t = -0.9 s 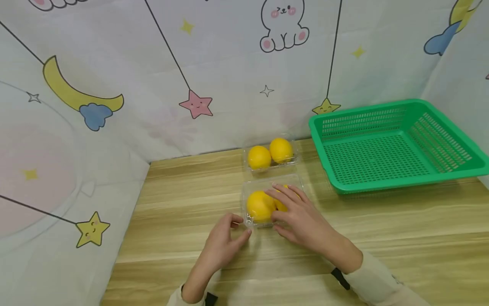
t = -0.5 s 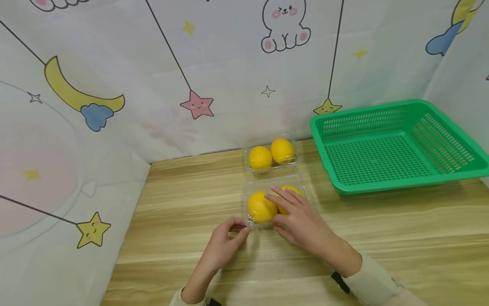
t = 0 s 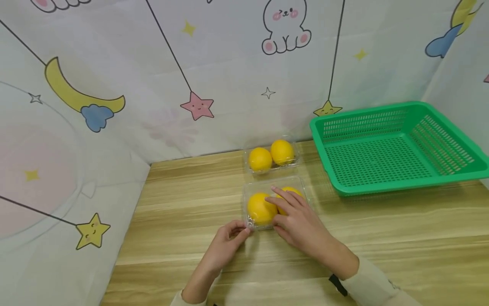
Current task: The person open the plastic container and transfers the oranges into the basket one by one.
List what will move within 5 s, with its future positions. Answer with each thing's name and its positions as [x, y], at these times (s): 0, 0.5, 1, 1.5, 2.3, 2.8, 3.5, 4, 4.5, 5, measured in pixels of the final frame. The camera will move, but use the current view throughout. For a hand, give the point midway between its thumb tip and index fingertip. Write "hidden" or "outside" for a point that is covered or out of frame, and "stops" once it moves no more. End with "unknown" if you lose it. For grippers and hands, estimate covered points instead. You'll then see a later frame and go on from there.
left hand: [247, 227] [248, 226] [248, 226] [248, 226] [248, 228] [240, 216] [266, 217] [274, 220] [276, 221] [284, 221]
right hand: [270, 227] [269, 226] [269, 226] [270, 224] [270, 225] [271, 226] [271, 226] [275, 227] [287, 213] [288, 209]

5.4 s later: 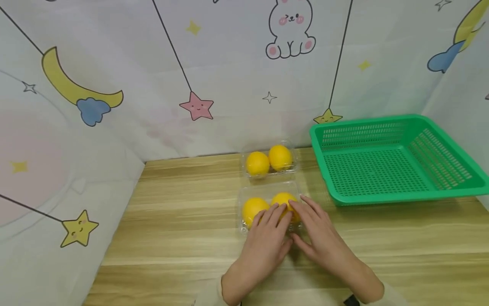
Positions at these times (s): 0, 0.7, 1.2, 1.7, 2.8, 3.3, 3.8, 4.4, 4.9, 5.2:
clear plastic clamshell container: [270, 207] [271, 207] [271, 207] [271, 208] [270, 208] [270, 208] [271, 208] [271, 204] [270, 199] [270, 197]
left hand: [287, 225] [289, 222] [289, 222] [290, 221] [290, 221] [292, 222] [291, 223] [286, 210] [285, 215] [282, 218]
right hand: [285, 218] [293, 214] [300, 215] [301, 218] [299, 224] [298, 221] [298, 219] [297, 221] stops

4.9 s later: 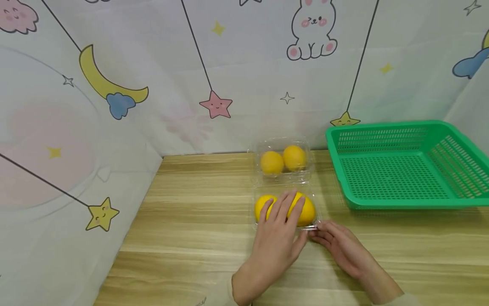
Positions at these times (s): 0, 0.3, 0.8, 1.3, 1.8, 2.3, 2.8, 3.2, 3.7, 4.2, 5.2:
left hand: [299, 214] [296, 216] [280, 225] [270, 236] [267, 246] stops
right hand: [310, 223] [310, 222] [311, 223] [311, 224] [316, 235] [286, 221] [265, 212] [262, 212] [260, 208] stops

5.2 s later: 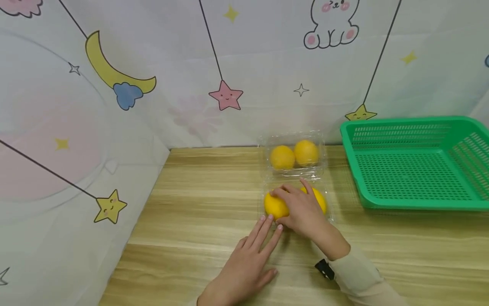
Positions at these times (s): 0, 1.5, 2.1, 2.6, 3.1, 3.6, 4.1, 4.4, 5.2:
orange: [278, 204] [281, 194] [304, 175] [332, 165] [372, 156] [381, 166] [379, 171] [376, 174] [375, 177]
right hand: [268, 207] [270, 194] [294, 175] [322, 165] [362, 154] [371, 162] [368, 166] [367, 169] [363, 168]

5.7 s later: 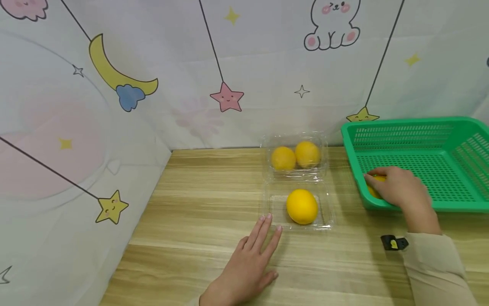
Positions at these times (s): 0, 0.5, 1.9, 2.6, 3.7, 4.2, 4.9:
right hand: [361, 173] [361, 171] [321, 166] [287, 203] stops

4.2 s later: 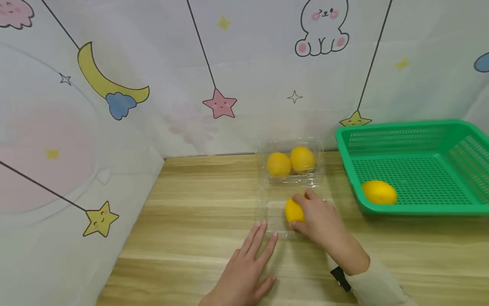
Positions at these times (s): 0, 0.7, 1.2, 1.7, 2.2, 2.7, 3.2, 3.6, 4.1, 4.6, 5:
clear plastic clamshell container: [293, 192] [293, 192] [293, 192] [293, 192] [290, 189] [292, 189] [298, 205] stops
orange: [299, 211] [299, 211] [298, 211] [298, 208] [296, 200] [298, 203] [320, 176] [379, 158] [400, 165] [394, 169] [391, 167]
left hand: [273, 253] [273, 253] [275, 252] [276, 249] [277, 250] [274, 245] [269, 245] [274, 251] [276, 253] [282, 260] [283, 263]
right hand: [286, 212] [286, 211] [285, 212] [287, 208] [285, 198] [288, 201] [310, 173] [368, 155] [390, 158] [386, 161] [382, 161]

